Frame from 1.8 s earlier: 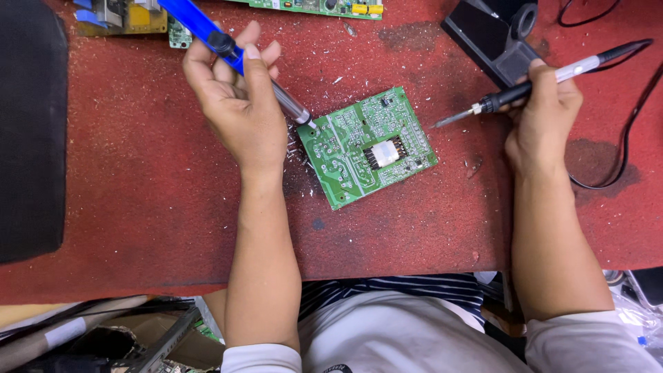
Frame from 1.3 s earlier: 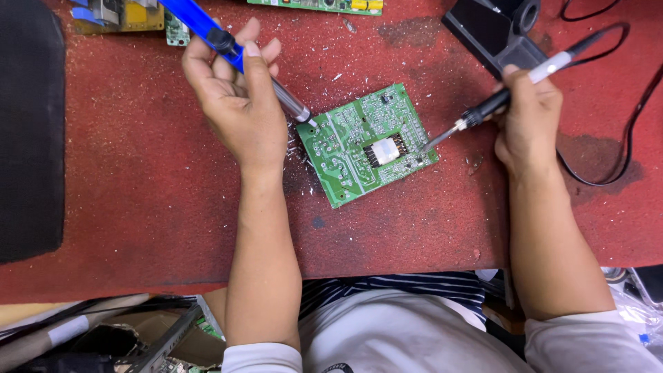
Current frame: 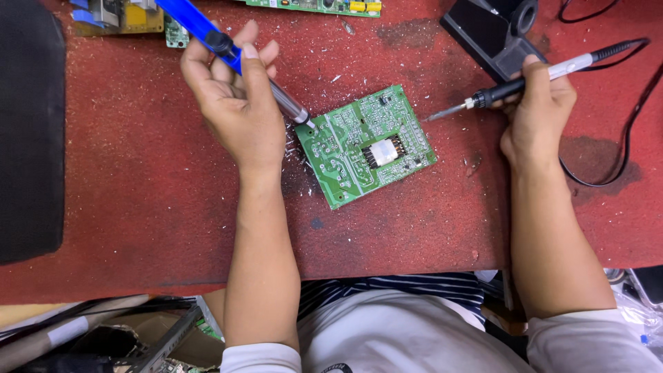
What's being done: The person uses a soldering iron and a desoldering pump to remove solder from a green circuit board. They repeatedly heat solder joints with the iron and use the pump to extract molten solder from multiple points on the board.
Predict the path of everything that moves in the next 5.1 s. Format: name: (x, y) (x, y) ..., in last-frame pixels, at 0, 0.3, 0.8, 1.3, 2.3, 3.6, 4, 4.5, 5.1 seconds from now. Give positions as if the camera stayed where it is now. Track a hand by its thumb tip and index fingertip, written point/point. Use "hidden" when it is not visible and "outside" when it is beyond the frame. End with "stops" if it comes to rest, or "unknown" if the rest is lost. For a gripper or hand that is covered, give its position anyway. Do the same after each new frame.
black and white soldering iron: (517, 86) (514, 86) (504, 90) (496, 89) (495, 91) (523, 87) (527, 88) (497, 86) (458, 105)
right hand: (531, 58)/(517, 80) (525, 58)/(518, 80) (519, 60)/(508, 81) (508, 62)/(502, 85) (508, 64)/(499, 85) (536, 61)/(525, 79) (538, 58)/(534, 80) (507, 63)/(497, 84) (462, 92)/(464, 92)

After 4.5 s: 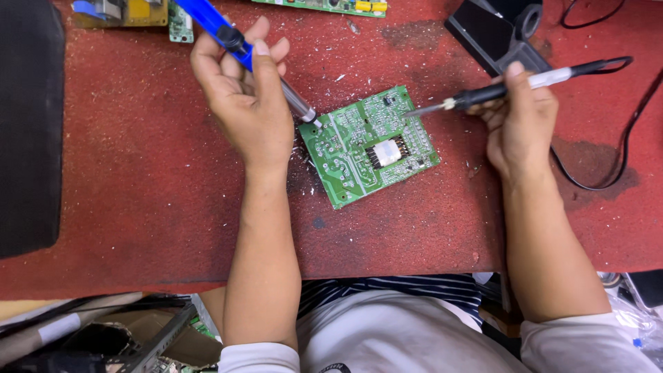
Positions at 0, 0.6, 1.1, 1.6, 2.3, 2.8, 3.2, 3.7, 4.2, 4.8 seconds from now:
blue and silver desoldering pump: (245, 55) (244, 55) (243, 55) (245, 57) (246, 58) (248, 59) (237, 102) (254, 112) stops
black and white soldering iron: (501, 89) (462, 107) (463, 106) (454, 114) (436, 128) (434, 129) (436, 130) (437, 139) stops
left hand: (256, 47)/(231, 35) (255, 47)/(227, 33) (255, 47)/(227, 33) (258, 47)/(230, 33) (259, 47)/(230, 34) (261, 50)/(236, 36) (250, 97)/(217, 73) (266, 110)/(237, 89) stops
right hand: (512, 66)/(501, 87) (466, 94)/(469, 94) (466, 93)/(471, 95) (458, 104)/(460, 103) (437, 121)/(442, 118) (435, 120)/(441, 119) (435, 121)/(442, 121) (435, 130)/(442, 128) stops

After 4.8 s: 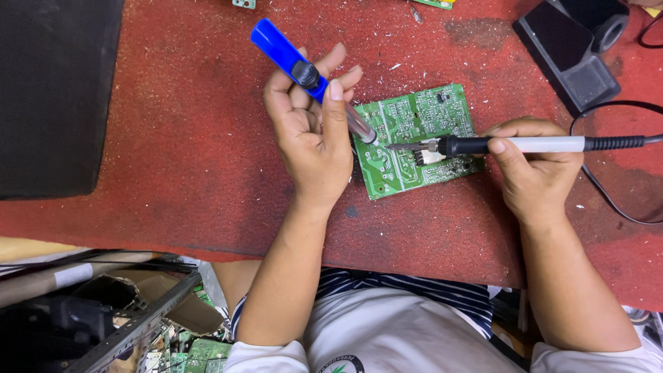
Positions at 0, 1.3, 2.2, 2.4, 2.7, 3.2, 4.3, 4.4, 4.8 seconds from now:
blue and silver desoldering pump: (319, 88) (325, 91) (356, 101) (413, 113) (281, 93) (246, 113) (278, 90) (278, 90) (265, 116)
black and white soldering iron: (492, 145) (491, 148) (519, 138) (529, 135) (519, 137) (506, 142) (509, 137) (523, 128) (468, 132)
left hand: (333, 88)/(304, 61) (341, 90)/(313, 63) (376, 107)/(351, 73) (423, 134)/(409, 94) (301, 104)/(280, 65) (220, 97)/(209, 62) (260, 81)/(254, 47) (260, 81)/(258, 51) (241, 111)/(228, 68)
right hand: (492, 135)/(498, 133) (494, 134)/(500, 141) (526, 122)/(532, 131) (540, 118)/(542, 130) (525, 121)/(529, 131) (509, 125)/(515, 133) (517, 122)/(513, 128) (536, 122)/(526, 108) (456, 142)/(460, 121)

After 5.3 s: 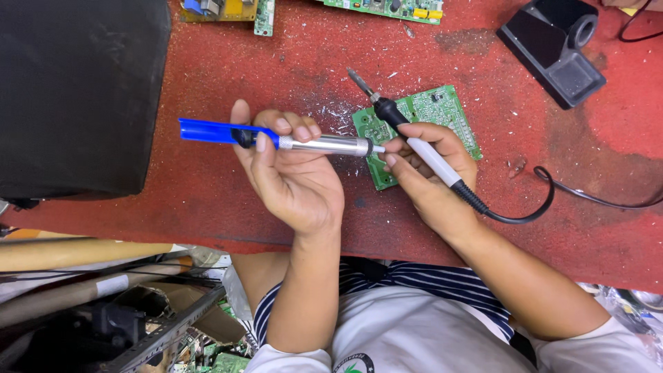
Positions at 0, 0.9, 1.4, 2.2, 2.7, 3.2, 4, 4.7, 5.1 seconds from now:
blue and silver desoldering pump: (280, 141) (282, 146) (231, 158) (316, 74) (326, 67) (332, 73) stops
black and white soldering iron: (410, 134) (407, 129) (386, 114) (532, 93) (522, 94) (507, 105) (504, 105) (512, 101) (502, 108)
left hand: (263, 141)/(242, 107) (273, 150)/(243, 114) (218, 160)/(188, 132) (315, 62)/(305, 37) (327, 57)/(314, 34) (325, 63)/(327, 39) (326, 64)/(327, 40) stops
right hand: (388, 159)/(403, 130) (386, 146)/(397, 122) (370, 125)/(375, 108) (536, 78)/(538, 83) (534, 79)/(519, 91) (509, 94)/(501, 99) (506, 96)/(497, 98) (512, 92)/(505, 95) (502, 99)/(494, 101)

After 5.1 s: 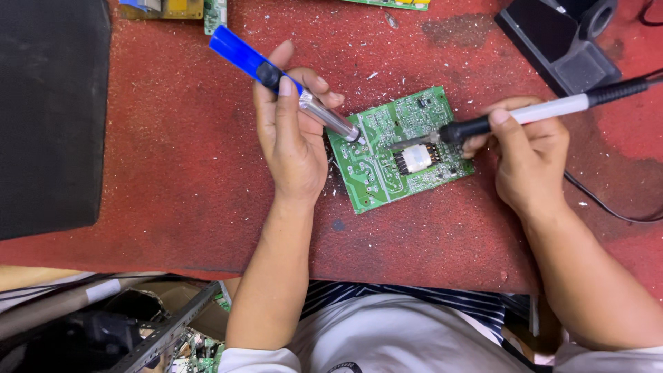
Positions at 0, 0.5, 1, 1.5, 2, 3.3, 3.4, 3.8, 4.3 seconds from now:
blue and silver desoldering pump: (292, 90) (291, 91) (291, 90) (291, 90) (286, 88) (264, 88) (264, 91) (257, 90) (263, 90)
black and white soldering iron: (495, 120) (526, 101) (520, 102) (551, 92) (548, 86) (522, 98) (508, 105) (495, 115) (469, 133)
left hand: (286, 85)/(286, 49) (295, 86)/(285, 50) (293, 85)/(286, 50) (290, 86)/(283, 50) (286, 85)/(278, 48) (260, 82)/(251, 48) (260, 84)/(250, 49) stops
right hand: (495, 110)/(486, 111) (534, 87)/(525, 91) (522, 93)/(517, 96) (556, 78)/(548, 85) (554, 77)/(545, 79) (531, 89)/(515, 89) (512, 99)/(504, 97) (499, 111)/(489, 105) (474, 131)/(463, 119)

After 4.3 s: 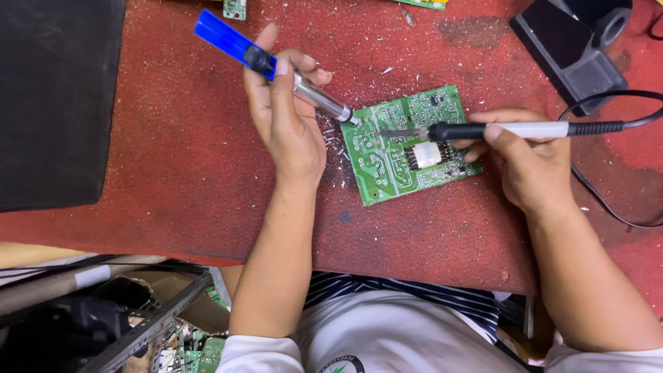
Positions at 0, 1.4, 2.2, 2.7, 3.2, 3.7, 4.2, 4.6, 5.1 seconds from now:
black and white soldering iron: (482, 131) (473, 142) (522, 113) (538, 108) (540, 106) (597, 92) (588, 96) (605, 91) (587, 99)
right hand: (487, 128)/(476, 117) (476, 144)/(467, 127) (526, 112)/(517, 103) (546, 101)/(535, 101) (548, 101)/(534, 100) (611, 77)/(592, 87) (592, 81)/(584, 86) (614, 71)/(594, 84) (592, 85)/(584, 85)

